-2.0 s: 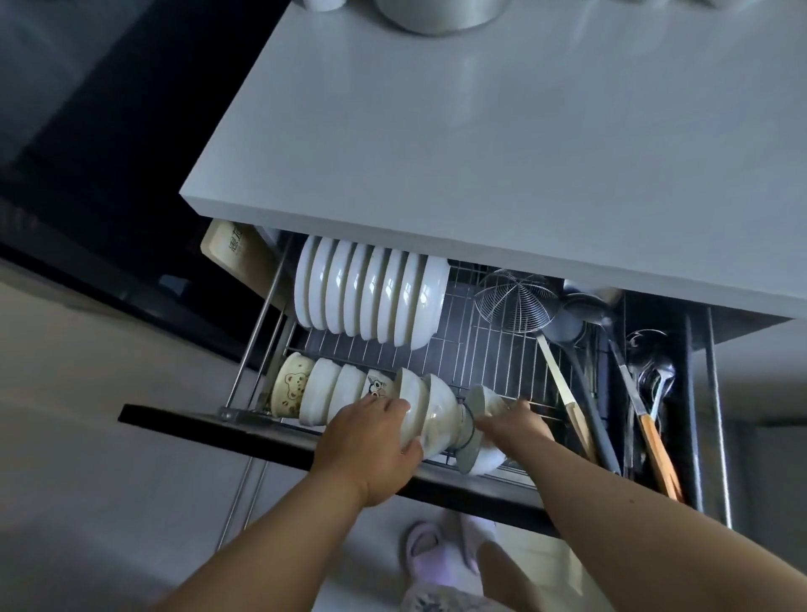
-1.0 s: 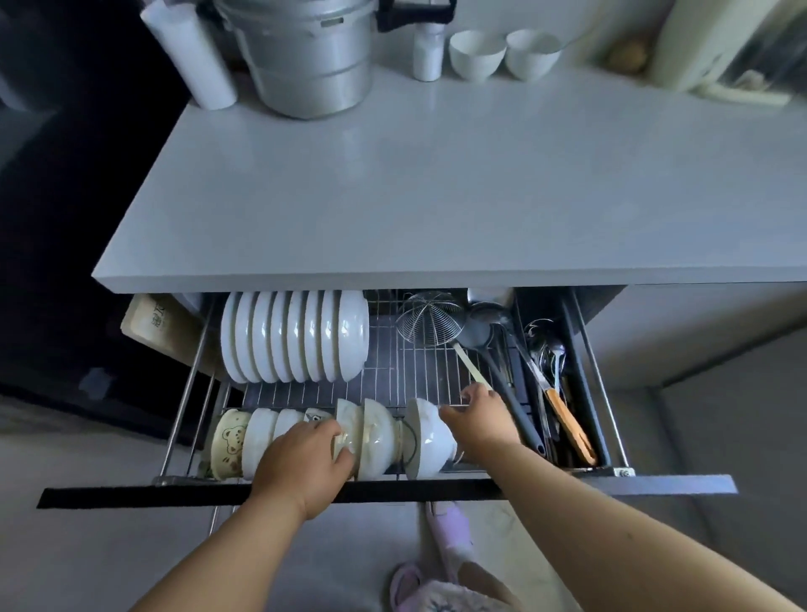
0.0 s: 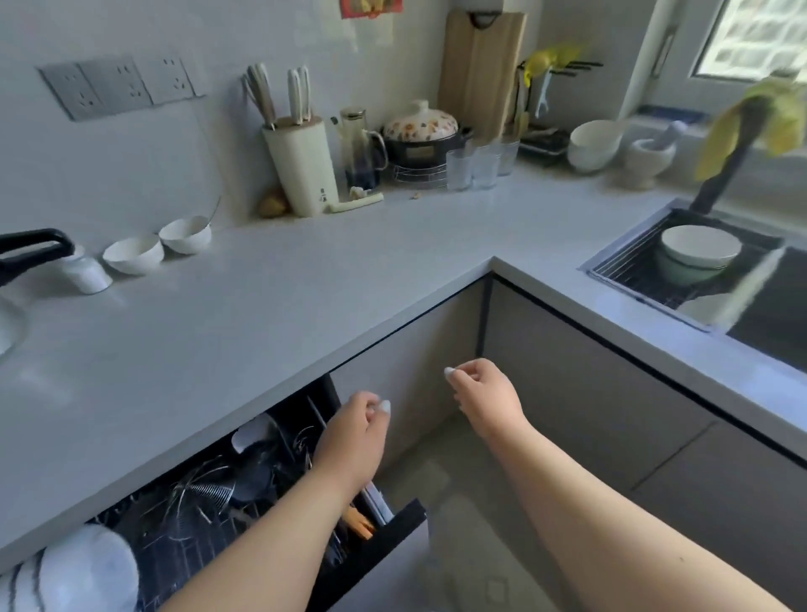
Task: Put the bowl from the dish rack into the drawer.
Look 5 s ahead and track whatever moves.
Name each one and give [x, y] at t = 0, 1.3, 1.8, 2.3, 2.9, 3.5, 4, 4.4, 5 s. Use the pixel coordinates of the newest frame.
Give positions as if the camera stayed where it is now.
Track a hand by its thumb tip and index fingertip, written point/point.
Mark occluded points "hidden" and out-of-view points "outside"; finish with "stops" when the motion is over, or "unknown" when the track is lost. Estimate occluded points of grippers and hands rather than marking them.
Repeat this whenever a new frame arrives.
white ceramic bowl: [700, 247] [700, 247] [700, 247] [699, 245] [710, 224] [688, 239] [651, 261] [596, 287] [379, 353]
left hand: [384, 398]/[385, 397] [636, 288]/[624, 273] [632, 264]/[618, 239] [632, 262]/[620, 237] [633, 264]/[619, 239] [669, 221]/[672, 238] [628, 252]/[636, 264] [566, 279]/[584, 292] [347, 355]/[367, 364]
right hand: [447, 365]/[451, 375] [733, 314]/[739, 345] [727, 248]/[736, 253] [688, 264]/[700, 267] [702, 240]/[715, 246] [692, 271]/[709, 269] [704, 251]/[686, 269] [645, 283]/[613, 295] [416, 338]/[411, 352]

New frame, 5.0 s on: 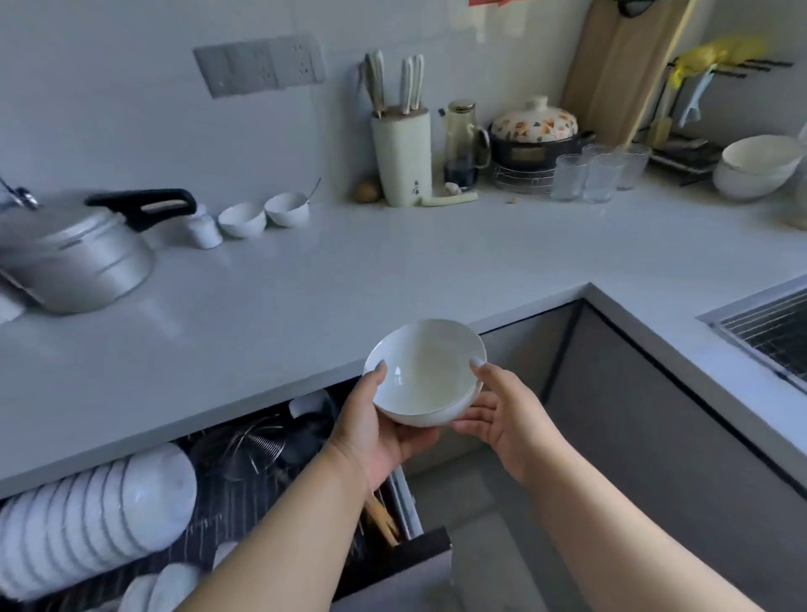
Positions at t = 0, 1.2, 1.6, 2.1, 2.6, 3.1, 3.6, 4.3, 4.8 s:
white ceramic bowl: [425, 372] [253, 558] [247, 573] [248, 577] [226, 580] [238, 600] hidden hidden hidden
left hand: [393, 365]/[413, 377] [145, 573]/[128, 581] [148, 579]/[135, 585] [153, 581]/[138, 587] [149, 583]/[142, 590] [268, 498]/[271, 498] [467, 438]/[463, 433] [678, 409]/[666, 400] [717, 339]/[701, 315]
right hand: [469, 365]/[460, 379] [249, 551]/[293, 511] [239, 570]/[285, 529] [236, 576]/[288, 532] [232, 536]/[264, 513] [313, 478]/[331, 484] [510, 432]/[518, 442] [800, 418]/[798, 421] outside

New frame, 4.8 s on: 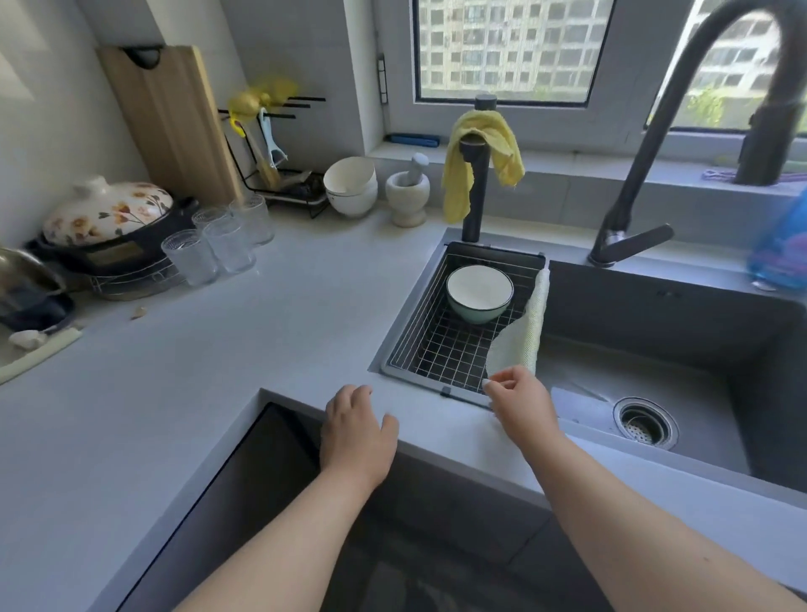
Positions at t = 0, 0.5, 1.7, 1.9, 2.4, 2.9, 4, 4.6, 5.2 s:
mint green bowl with dark rim: [479, 293] [479, 293] [473, 297] [474, 290] [453, 317] [407, 395] outside outside outside
left hand: [385, 405]/[366, 379] [413, 346]/[392, 315] [414, 343]/[397, 309] [417, 342]/[398, 311] [394, 299]/[411, 322] [374, 394]/[401, 395] outside unknown
right hand: [487, 381]/[489, 381] [483, 331]/[503, 324] [466, 315]/[481, 319] [468, 316]/[481, 319] [460, 362]/[476, 359] [464, 404]/[475, 374] outside outside outside

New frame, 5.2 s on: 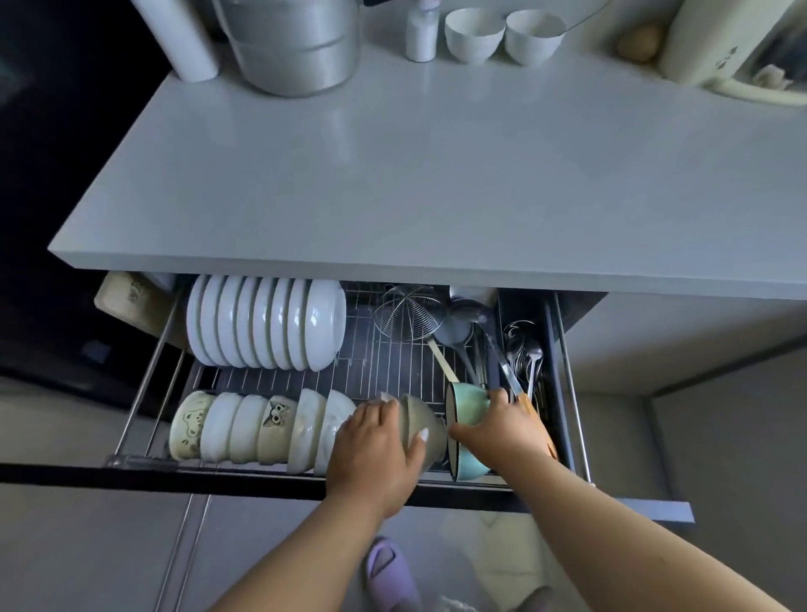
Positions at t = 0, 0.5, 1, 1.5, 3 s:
mint green bowl with dark rim: [468, 432] [459, 440] [446, 438] [444, 437] [453, 303]
pull-out drawer with wire rack: [366, 389] [366, 389] [366, 389] [366, 389] [359, 331]
left hand: [421, 426]/[396, 395] [418, 427]/[396, 412] [417, 430]/[395, 423] [419, 430]/[397, 421] [418, 304]/[412, 272]
right hand: [450, 422]/[493, 395] [445, 432]/[484, 404] [433, 427]/[465, 409] [439, 404]/[467, 395] [450, 309]/[458, 280]

